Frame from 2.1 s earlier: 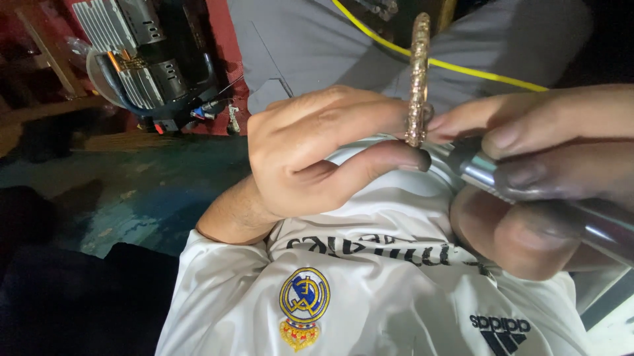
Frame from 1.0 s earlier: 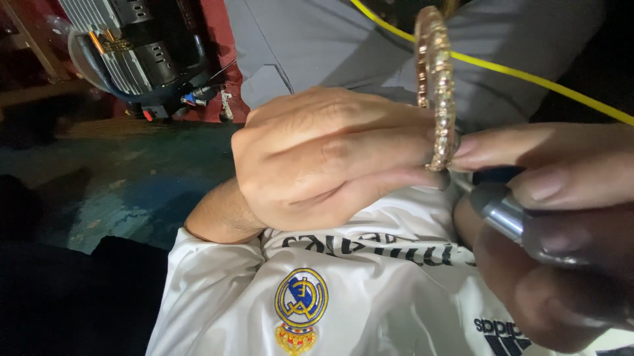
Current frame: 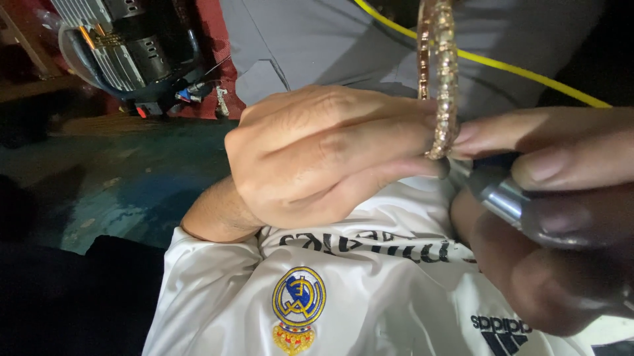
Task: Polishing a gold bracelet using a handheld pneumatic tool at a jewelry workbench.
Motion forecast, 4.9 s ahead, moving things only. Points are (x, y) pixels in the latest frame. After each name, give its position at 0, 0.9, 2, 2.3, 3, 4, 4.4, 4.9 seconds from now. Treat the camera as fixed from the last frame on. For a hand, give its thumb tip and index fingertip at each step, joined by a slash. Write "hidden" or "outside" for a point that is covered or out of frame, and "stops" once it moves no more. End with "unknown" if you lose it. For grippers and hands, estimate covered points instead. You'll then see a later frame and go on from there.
textured gold bracelet: (440, 74) (401, 84) (383, 96) (379, 96) (382, 91) (410, 71) (413, 67) (397, 2)
metal pneumatic polishing handpiece: (545, 222) (544, 207) (540, 201) (540, 201) (539, 201) (540, 204) (538, 200) (562, 101)
left hand: (436, 171)/(435, 136) (436, 166)/(424, 128) (444, 163)/(417, 127) (443, 160)/(414, 127) (442, 162)/(417, 128) (434, 158)/(417, 126) (428, 155)/(417, 124) (398, 26)/(384, 25)
right hand: (539, 274)/(514, 156) (495, 269)/(440, 129) (523, 252)/(531, 169) (509, 235)/(527, 147) (535, 251)/(535, 190) (528, 245)/(537, 188) (512, 180)/(514, 147) (514, 71)/(463, 64)

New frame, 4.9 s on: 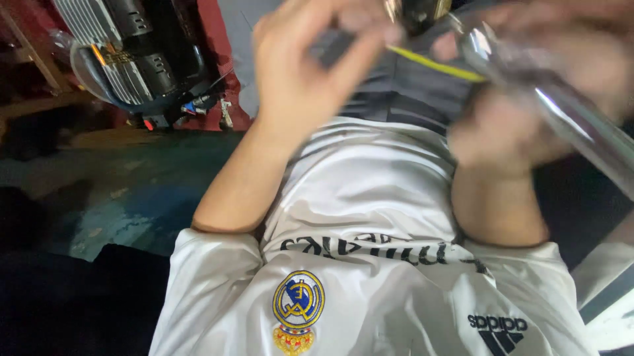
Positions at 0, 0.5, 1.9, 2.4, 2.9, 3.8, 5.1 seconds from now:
textured gold bracelet: (393, 14) outside (376, 49) (409, 57) (406, 54) (410, 53) (388, 66)
metal pneumatic polishing handpiece: (553, 102) (479, 6) (536, 219) (544, 196) (574, 213) (564, 196) (571, 193)
left hand: (395, 36)/(381, 35) (359, 8)/(347, 12) (399, 108)/(394, 58) (423, 135)/(410, 89) (428, 126)/(420, 98) (426, 127)/(423, 100) (433, 126)/(415, 103)
right hand: (505, 74)/(458, 70) outside/(454, 26) (474, 182)/(486, 150) (501, 200)/(511, 137) (536, 211)/(492, 144) (530, 195)/(503, 131) (541, 188)/(494, 131)

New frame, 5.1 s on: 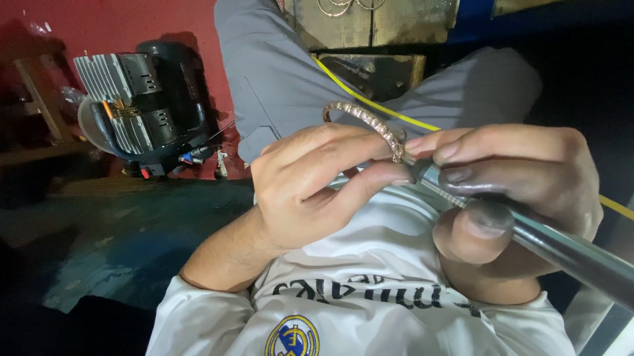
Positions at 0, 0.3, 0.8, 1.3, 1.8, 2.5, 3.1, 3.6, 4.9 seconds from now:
textured gold bracelet: (367, 124) (366, 127) (375, 122) (385, 120) (391, 118) (394, 129) (410, 133) (412, 133) (364, 139)
metal pneumatic polishing handpiece: (520, 223) (519, 223) (521, 224) (528, 227) (531, 230) (542, 219) (548, 262) (539, 255) (528, 236)
left hand: (406, 171)/(390, 152) (407, 170)/(388, 151) (404, 169)/(392, 151) (403, 169)/(396, 158) (399, 172)/(396, 159) (402, 186)/(399, 154) (408, 191)/(406, 171) (406, 188)/(404, 174) (410, 182)/(387, 157)
right hand: (490, 217)/(457, 175) (490, 217)/(458, 173) (495, 214)/(460, 173) (500, 218)/(464, 175) (504, 222)/(465, 176) (561, 243)/(509, 195) (542, 278)/(493, 216) (514, 266)/(472, 207) (502, 237)/(467, 189)

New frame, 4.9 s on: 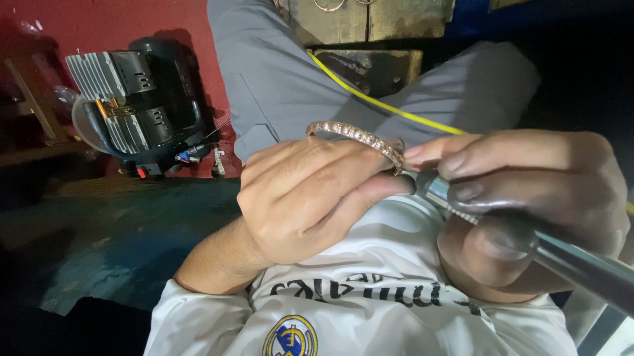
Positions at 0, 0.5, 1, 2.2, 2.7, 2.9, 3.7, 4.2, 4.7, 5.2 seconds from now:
textured gold bracelet: (360, 139) (358, 140) (363, 133) (388, 126) (396, 127) (400, 128) (387, 134) (360, 139) (357, 139) (370, 132)
left hand: (406, 182)/(383, 157) (408, 182)/(383, 158) (402, 182)/(381, 159) (399, 186)/(388, 163) (399, 186)/(395, 163) (399, 186)/(394, 165) (398, 188)/(390, 164) (399, 187)/(382, 163) stops
right hand: (499, 240)/(464, 188) (496, 236)/(463, 187) (502, 236)/(464, 187) (498, 250)/(467, 192) (463, 238)/(464, 195) (480, 252)/(458, 186) (467, 246)/(465, 199) (483, 241)/(458, 196) (492, 230)/(455, 189) (489, 237)/(455, 193)

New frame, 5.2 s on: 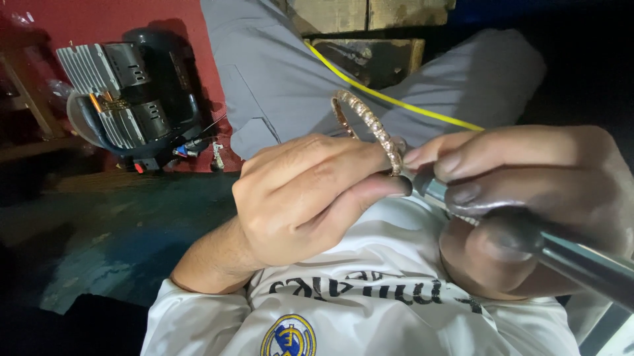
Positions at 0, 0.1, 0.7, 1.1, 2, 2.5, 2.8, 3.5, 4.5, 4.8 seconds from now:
textured gold bracelet: (371, 127) (373, 126) (380, 127) (385, 126) (352, 132) (363, 128) (369, 128) (382, 117) (395, 128) (385, 131)
metal pneumatic polishing handpiece: (525, 235) (526, 235) (525, 238) (526, 238) (518, 235) (521, 235) (522, 234) (569, 188) (526, 256) (524, 252)
left hand: (404, 184)/(384, 159) (404, 185)/(385, 159) (398, 183)/(387, 166) (399, 184)/(390, 166) (402, 179)/(379, 156) (398, 181)/(382, 159) (394, 184)/(387, 167) (393, 187)/(385, 137) (389, 184)/(393, 165) (391, 188)/(388, 162)
right hand: (499, 239)/(460, 190) (501, 237)/(464, 186) (495, 248)/(464, 194) (504, 240)/(469, 188) (491, 233)/(453, 185) (498, 236)/(457, 186) (498, 241)/(461, 187) (575, 154)/(496, 129) (498, 271)/(468, 207) (492, 262)/(465, 203)

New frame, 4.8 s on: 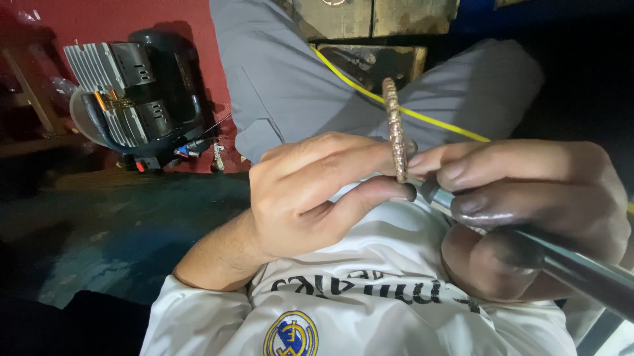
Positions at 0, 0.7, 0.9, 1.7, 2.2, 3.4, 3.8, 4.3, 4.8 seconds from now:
textured gold bracelet: (395, 130) (369, 138) (367, 136) (365, 134) (364, 135) (385, 123) (390, 118) (393, 118) (396, 122)
metal pneumatic polishing handpiece: (529, 247) (526, 239) (528, 238) (525, 233) stops
left hand: (400, 185)/(398, 160) (409, 185)/(392, 160) (412, 184)/(391, 156) (413, 180)/(392, 155) (410, 178)/(388, 154) (402, 178)/(394, 155) stops
right hand: (499, 255)/(471, 201) (501, 250)/(475, 190) (509, 247)/(473, 190) (503, 235)/(468, 185) (499, 233)/(464, 182) (509, 236)/(470, 186) (507, 236)/(470, 189) (501, 232)/(466, 186) (499, 229)/(470, 182)

